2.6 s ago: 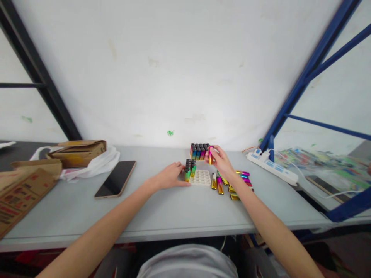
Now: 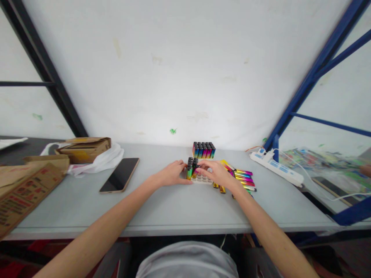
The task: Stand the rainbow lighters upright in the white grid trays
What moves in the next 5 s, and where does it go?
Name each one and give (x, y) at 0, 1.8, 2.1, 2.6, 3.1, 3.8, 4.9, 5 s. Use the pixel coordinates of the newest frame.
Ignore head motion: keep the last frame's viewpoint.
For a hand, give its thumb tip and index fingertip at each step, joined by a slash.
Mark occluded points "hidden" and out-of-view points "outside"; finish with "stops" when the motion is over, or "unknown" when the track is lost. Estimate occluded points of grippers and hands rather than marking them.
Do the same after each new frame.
green and gold rainbow lighter: hidden (213, 157) (211, 161) (208, 162) (209, 159) (195, 171) stops
right hand: (196, 170)/(195, 169) (208, 152)/(207, 160) (204, 156)/(211, 166) (201, 158)/(208, 168) (203, 157)/(204, 162) (192, 173)/(201, 180) (214, 154)/(213, 158) (209, 155)/(212, 161)

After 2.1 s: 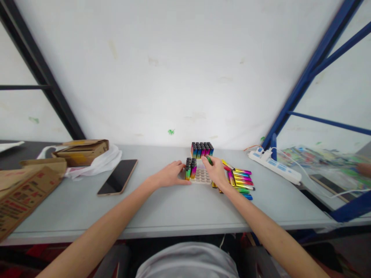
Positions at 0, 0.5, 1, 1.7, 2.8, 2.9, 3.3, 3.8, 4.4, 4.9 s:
green and gold rainbow lighter: (209, 161) (207, 162) (207, 159) (193, 171) stops
red and gold rainbow lighter: hidden hidden hidden hidden (215, 158) (212, 159) (205, 159) (208, 163) (207, 164) (204, 162)
right hand: (202, 156)/(209, 166) (200, 159)/(206, 168) (201, 157)/(202, 162) (190, 174)/(200, 181) (212, 154)/(212, 158) (207, 155)/(211, 161) (203, 155)/(203, 163) (206, 155)/(210, 168) (205, 153)/(208, 168) (202, 157)/(202, 159)

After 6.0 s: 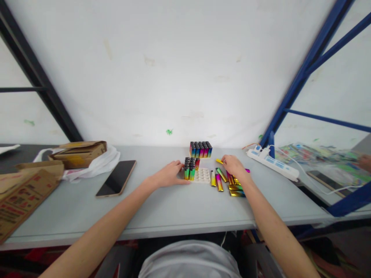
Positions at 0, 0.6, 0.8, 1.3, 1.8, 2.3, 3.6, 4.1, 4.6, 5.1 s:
gold rainbow lighter: (221, 162) (210, 156) (210, 158) (208, 160) (208, 160) (206, 158) (197, 165) stops
green and gold rainbow lighter: (221, 175) (221, 175) (221, 175) (221, 175) (221, 175) (221, 175) (221, 175) (214, 160) (213, 160) (211, 160)
right hand: (223, 162)/(221, 162) (210, 151)/(210, 149) (208, 152)/(208, 155) (202, 157)/(210, 165) (202, 157)/(209, 165) (201, 156)/(205, 163) (217, 166)/(221, 167) (211, 156)/(211, 157) unknown

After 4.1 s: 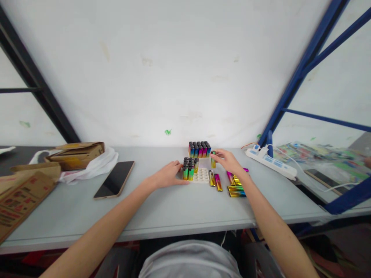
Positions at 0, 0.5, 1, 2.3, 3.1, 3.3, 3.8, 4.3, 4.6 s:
green and gold rainbow lighter: (213, 160) (212, 160) (210, 160) (200, 165) (197, 166) stops
pink and gold rainbow lighter: (218, 182) (218, 182) (218, 182) (218, 182) (218, 182) (218, 182) (217, 158) (215, 158) (213, 159)

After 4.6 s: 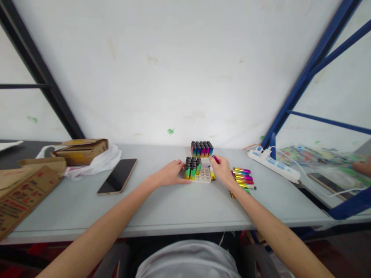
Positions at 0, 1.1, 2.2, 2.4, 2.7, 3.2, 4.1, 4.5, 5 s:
pink and gold rainbow lighter: (216, 159) (210, 158) (199, 169) (198, 169) (198, 169) (198, 169) (198, 169) (198, 169) hidden
gold rainbow lighter: (212, 174) (212, 174) (212, 174) (212, 174) (213, 170) (216, 162) (218, 158) (216, 157) (202, 171)
right hand: (209, 155)/(214, 165) (205, 158)/(207, 162) (199, 173)/(206, 176) (209, 161)/(211, 165) (211, 166)/(212, 164) (209, 155)/(209, 158) (210, 155)/(217, 165) (208, 154)/(212, 163) (198, 169)/(208, 177)

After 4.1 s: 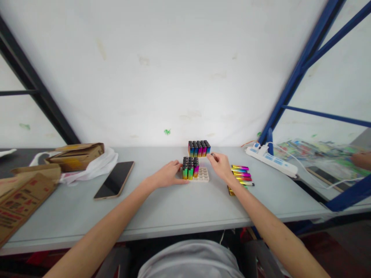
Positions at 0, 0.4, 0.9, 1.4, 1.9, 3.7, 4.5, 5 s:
gold rainbow lighter: (214, 157) (212, 156) (199, 171) stops
magenta rainbow lighter: hidden hidden hidden hidden (240, 170) (208, 156) (208, 160) (207, 154)
right hand: (207, 154)/(215, 163) (205, 153)/(209, 162) (195, 169)/(206, 176) (191, 175)/(203, 179) (236, 166)/(232, 164) (201, 154)/(205, 161) (201, 158)/(209, 166) (203, 154)/(205, 160)

